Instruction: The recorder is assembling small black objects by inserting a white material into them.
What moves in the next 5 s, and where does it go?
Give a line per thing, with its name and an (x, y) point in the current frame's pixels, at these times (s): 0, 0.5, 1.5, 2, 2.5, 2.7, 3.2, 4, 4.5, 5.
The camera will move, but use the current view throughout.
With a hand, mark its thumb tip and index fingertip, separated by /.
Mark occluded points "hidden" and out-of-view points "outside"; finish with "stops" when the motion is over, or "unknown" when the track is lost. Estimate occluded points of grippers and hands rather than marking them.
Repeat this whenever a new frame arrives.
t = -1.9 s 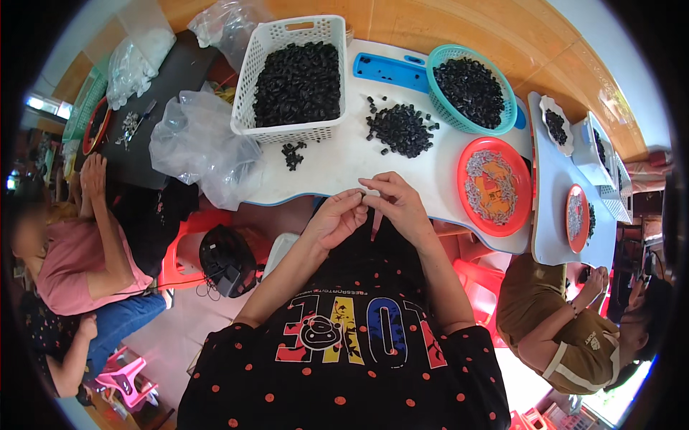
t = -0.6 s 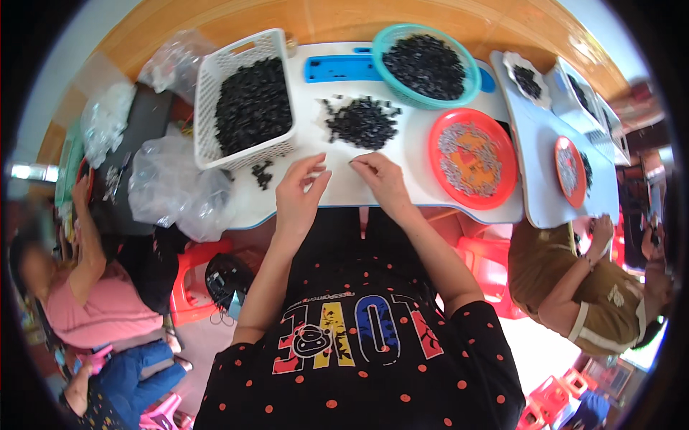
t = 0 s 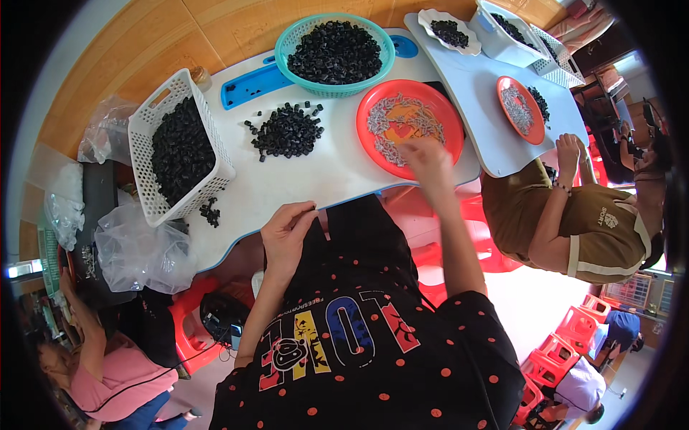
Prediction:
small black plastic shell: (314, 207) (299, 201) (285, 209) (281, 208) (275, 197) (275, 200) (273, 206) (277, 202) (280, 204) (279, 211)
small black plastic cap: hidden hidden hidden (301, 154) (286, 182) (277, 200) (277, 206) (280, 203) (282, 205) hidden
left hand: (312, 215)/(311, 203) (295, 208)/(294, 197) (282, 214)/(283, 204) (277, 216)/(277, 207) (268, 207)/(269, 194) (268, 210)/(268, 196) (267, 209)/(269, 196) (270, 206)/(270, 198) (274, 206)/(274, 196) (275, 210)/(277, 192)
right hand: (401, 155)/(400, 150) (426, 137)/(428, 135) (294, 220)/(282, 203) (307, 157)/(304, 149) (290, 182)/(282, 175) (283, 201)/(274, 193) (280, 210)/(274, 201) (286, 206)/(282, 198) (284, 211)/(280, 198) (285, 218)/(272, 208)

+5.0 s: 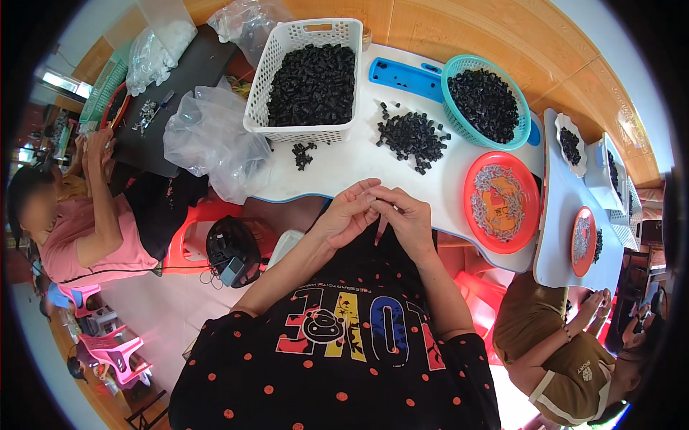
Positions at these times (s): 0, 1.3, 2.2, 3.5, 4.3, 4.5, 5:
small black plastic shell: hidden (401, 209) (405, 213) (403, 210) (384, 195) (377, 190) (385, 193)
small black plastic cap: hidden hidden hidden hidden (406, 160) (404, 158) (391, 195)
tiny white insert: hidden hidden (498, 214) (411, 210) hidden hidden hidden
left hand: (371, 194)/(378, 180) (391, 204)/(400, 201) (397, 210)/(405, 209) (393, 208)/(397, 204) (374, 195)/(380, 193) (367, 191)/(372, 189) (374, 194)/(381, 190)
right hand: (375, 206)/(370, 190) (401, 217)/(406, 205) (500, 219)/(501, 217) (418, 214)/(416, 204) (412, 165)/(415, 159) (405, 164)/(405, 158) (397, 197)/(393, 189)

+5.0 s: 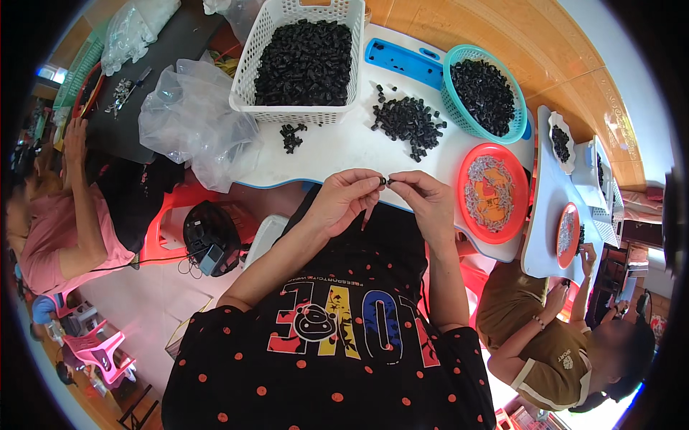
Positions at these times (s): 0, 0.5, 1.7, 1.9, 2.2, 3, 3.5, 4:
small black plastic shell: (382, 181) (380, 184) (382, 192) stops
small black plastic cap: (389, 183) (383, 185) (383, 194) stops
left hand: (371, 181)/(377, 177) (371, 182)/(377, 177) (371, 192)/(379, 188) (372, 189)/(382, 185) (373, 188)/(379, 183) (374, 195)/(380, 191) stops
right hand: (395, 186)/(391, 177) (388, 190)/(387, 181) (375, 202)/(374, 183) (380, 203)/(385, 184) (386, 202)/(390, 195) (381, 207)/(386, 190) (387, 208)/(390, 198) (387, 206)/(390, 200)

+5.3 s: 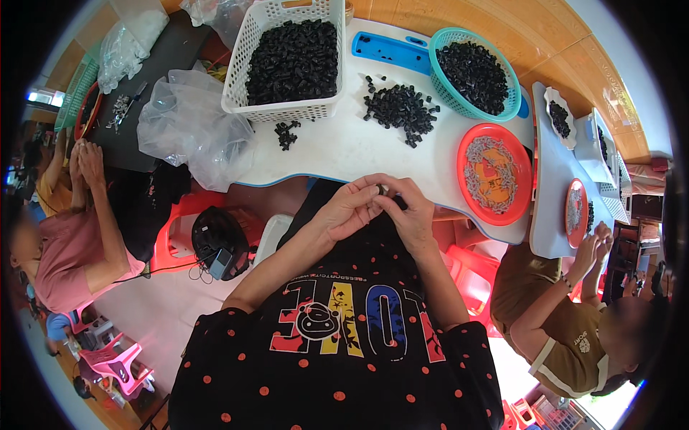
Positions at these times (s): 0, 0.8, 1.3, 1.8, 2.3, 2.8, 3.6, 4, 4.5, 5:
left hand: (372, 187)/(385, 177) (371, 185)/(377, 183) (372, 185)/(378, 183) (375, 201)/(385, 189) (370, 190)/(376, 179) (371, 189)/(373, 181) (370, 189)/(376, 175) (371, 185)/(378, 173) (369, 189)/(370, 180) (369, 190)/(372, 182)
right hand: (379, 199)/(380, 180) (388, 198)/(390, 189) (387, 199)/(389, 188) (381, 211)/(375, 195) (384, 197)/(387, 186) (384, 197)/(384, 194) (379, 200)/(374, 181) (381, 195)/(378, 180) (383, 197)/(386, 190) (383, 196)/(384, 188)

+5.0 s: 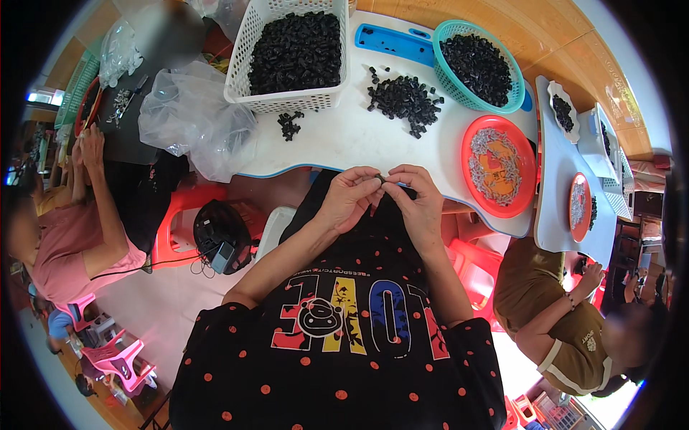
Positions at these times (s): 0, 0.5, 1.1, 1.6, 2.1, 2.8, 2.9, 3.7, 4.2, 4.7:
small black plastic cap: (383, 181) (382, 181) (386, 175) (385, 178) (388, 177) (392, 175) (400, 174) (393, 177) (392, 182) (387, 181)
right hand: (388, 187)/(389, 178) (384, 190)/(382, 173) (386, 180)/(388, 171) (387, 187)/(393, 180) (384, 193)/(381, 176) (397, 180)/(398, 171) (401, 179)/(401, 171) (397, 180)/(398, 175) (388, 188)/(388, 165) (385, 190)/(384, 170)

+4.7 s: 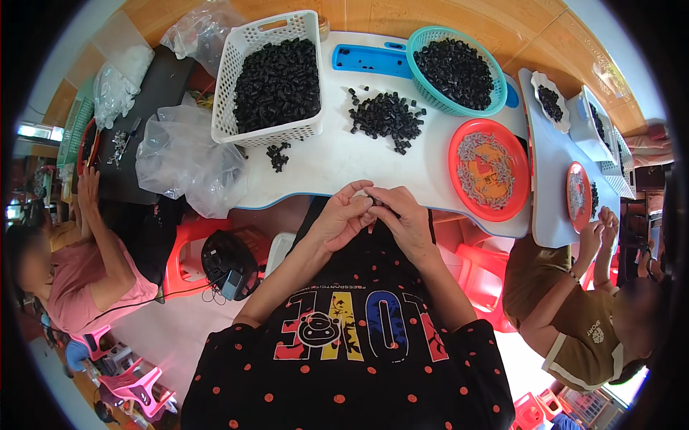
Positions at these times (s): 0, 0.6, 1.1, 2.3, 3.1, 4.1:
small black plastic shell: hidden hidden (401, 152) (414, 194) (423, 200) (374, 181)
tiny white insert: hidden hidden hidden (481, 191) (437, 197) hidden
left hand: (365, 199)/(372, 185) (364, 195)/(371, 184) (311, 123)/(312, 102) (410, 198)/(414, 187) (419, 206)/(420, 194) (370, 188)/(371, 178)
right hand: (374, 210)/(370, 191) (383, 196)/(380, 184) (402, 159)/(408, 152) (482, 195)/(484, 193) (442, 199)/(438, 190) (397, 154)/(396, 147)

